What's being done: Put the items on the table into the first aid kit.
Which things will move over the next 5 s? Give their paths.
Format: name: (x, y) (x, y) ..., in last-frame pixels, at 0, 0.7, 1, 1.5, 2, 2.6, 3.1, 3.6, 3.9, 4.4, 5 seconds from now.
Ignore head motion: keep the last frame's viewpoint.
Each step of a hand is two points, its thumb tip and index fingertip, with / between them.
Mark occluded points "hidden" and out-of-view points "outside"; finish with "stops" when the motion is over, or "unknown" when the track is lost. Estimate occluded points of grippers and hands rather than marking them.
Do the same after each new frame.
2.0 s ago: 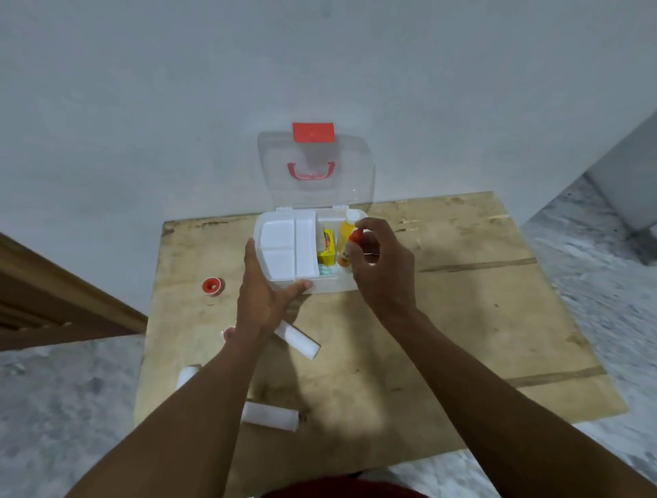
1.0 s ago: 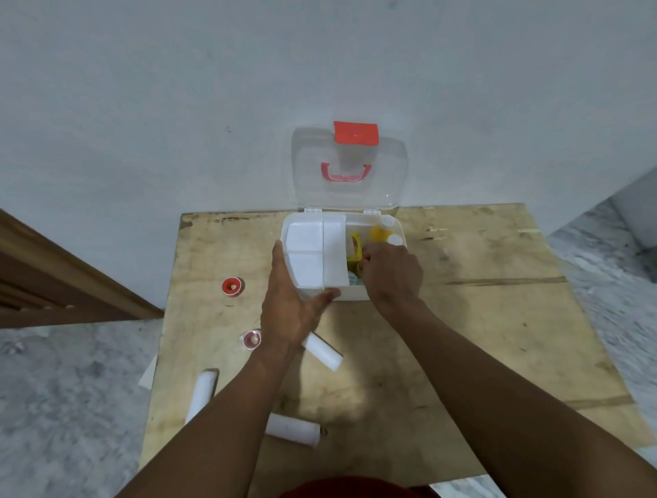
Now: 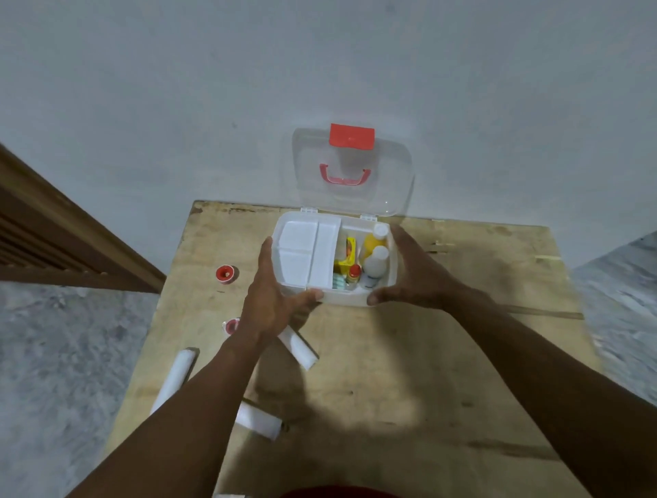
white bandage roll: (257, 420) (257, 420) (257, 420) (234, 425) hidden hidden (326, 386) (318, 316) (343, 266) (360, 267) (374, 276)
white bandage roll: (298, 347) (298, 347) (298, 347) (298, 347) (298, 347) (291, 341) (294, 344) (301, 304) (324, 250) (338, 249) (366, 268)
left hand: (326, 290)/(285, 239) (336, 294)/(280, 248) (312, 304)/(265, 274) (265, 385)/(227, 396) (306, 337)/(243, 361) (298, 349)/(261, 325) (305, 345)/(284, 316) (325, 297)/(303, 263) (342, 258)/(348, 243) (358, 266)/(359, 260) (379, 283)/(375, 255)

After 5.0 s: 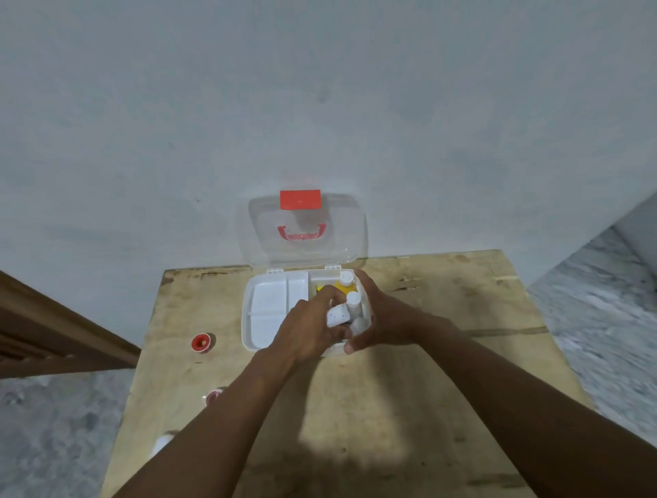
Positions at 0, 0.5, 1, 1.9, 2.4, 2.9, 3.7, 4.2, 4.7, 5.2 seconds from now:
white bandage roll: (339, 316) (315, 297) (335, 318) (344, 330) stops
long white bandage roll: (161, 446) (161, 446) (161, 446) (161, 446) (161, 446) (170, 439) (186, 427) (276, 296) (281, 313) (298, 312)
left hand: (353, 330)/(345, 302) (318, 292)/(321, 273) (332, 323)/(339, 302) (329, 319)/(336, 314) (282, 356)/(287, 340) (179, 469)/(181, 441) (198, 457)/(177, 401) (291, 320)/(275, 275) (298, 331)/(276, 288) (314, 328)/(287, 286)
right hand: (344, 350)/(339, 274) (342, 348)/(340, 273) (342, 349)/(338, 275) (344, 350)/(342, 274) (347, 348)/(343, 275) (345, 359)/(339, 275) (344, 361)/(338, 278) (347, 357)/(340, 276) (337, 356)/(326, 273) (351, 356)/(345, 278)

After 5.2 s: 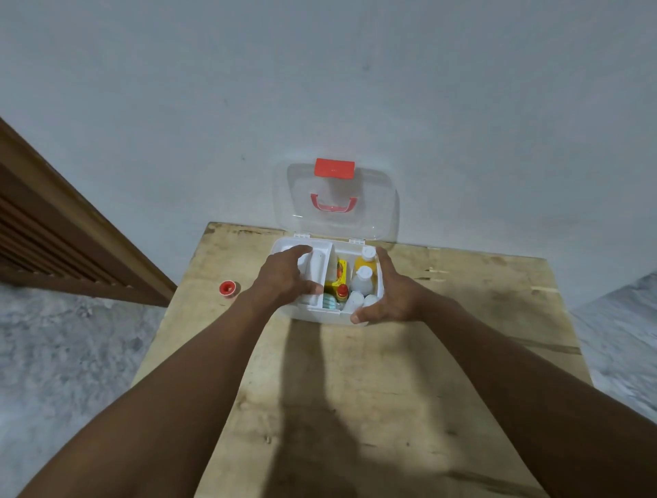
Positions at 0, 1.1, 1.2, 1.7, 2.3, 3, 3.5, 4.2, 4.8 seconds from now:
pale red and white tape roll: (230, 330) (230, 330) (228, 331) hidden hidden hidden hidden hidden (282, 274)
bright red and white tape roll: (228, 289) (228, 289) (228, 289) (228, 289) (229, 264) (282, 239) (292, 245) stops
left hand: (324, 289)/(309, 247) (241, 339)/(210, 329) (245, 333)/(212, 320) (245, 286)/(204, 274) (233, 265)/(226, 262) (286, 246)/(285, 223) (300, 254)/(295, 225) (286, 264)/(282, 243) (293, 282)/(276, 233)

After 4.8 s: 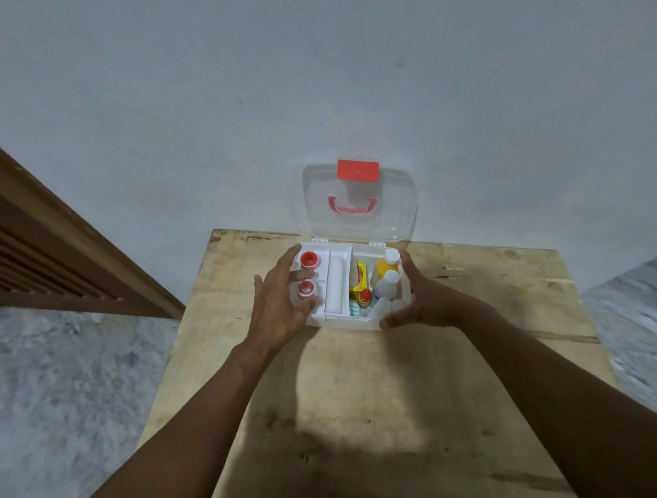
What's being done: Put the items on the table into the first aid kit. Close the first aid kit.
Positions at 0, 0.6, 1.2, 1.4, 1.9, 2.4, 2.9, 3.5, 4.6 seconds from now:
first aid kit with clear lid and red handle: (351, 259) (351, 259) (348, 256) (348, 259) (348, 267) (345, 275) (347, 286) (349, 289) (349, 284)
left hand: (320, 297)/(297, 247) (323, 285)/(282, 248) (307, 174)/(294, 174) (300, 174)/(299, 181) (297, 205)/(296, 199) (294, 247)/(294, 222) (314, 308)/(290, 263) (308, 320)/(296, 267) (342, 327)/(297, 274)
right hand: (381, 327)/(387, 247) (379, 327)/(387, 247) (380, 323)/(393, 245) (380, 324)/(394, 246) (407, 261)/(431, 214) (378, 263)/(377, 235) (373, 332)/(370, 304) (364, 347)/(367, 314) (354, 336)/(387, 291)

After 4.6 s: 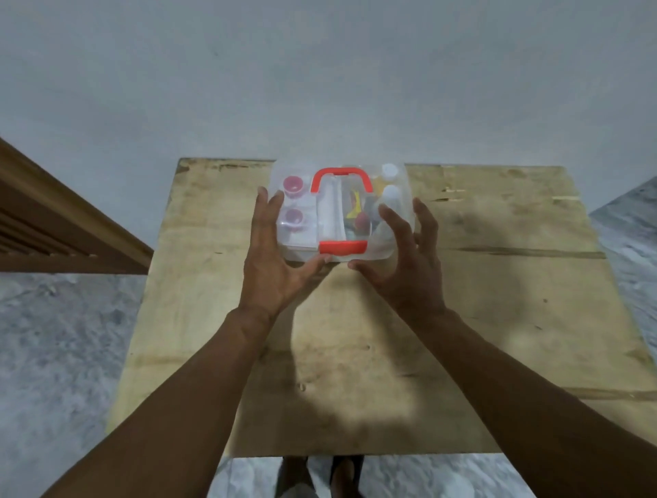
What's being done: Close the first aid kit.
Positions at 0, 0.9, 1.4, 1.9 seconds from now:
right hand: (349, 259)/(385, 207) (352, 241)/(384, 209) (348, 251)/(386, 212) (350, 247)/(395, 191)

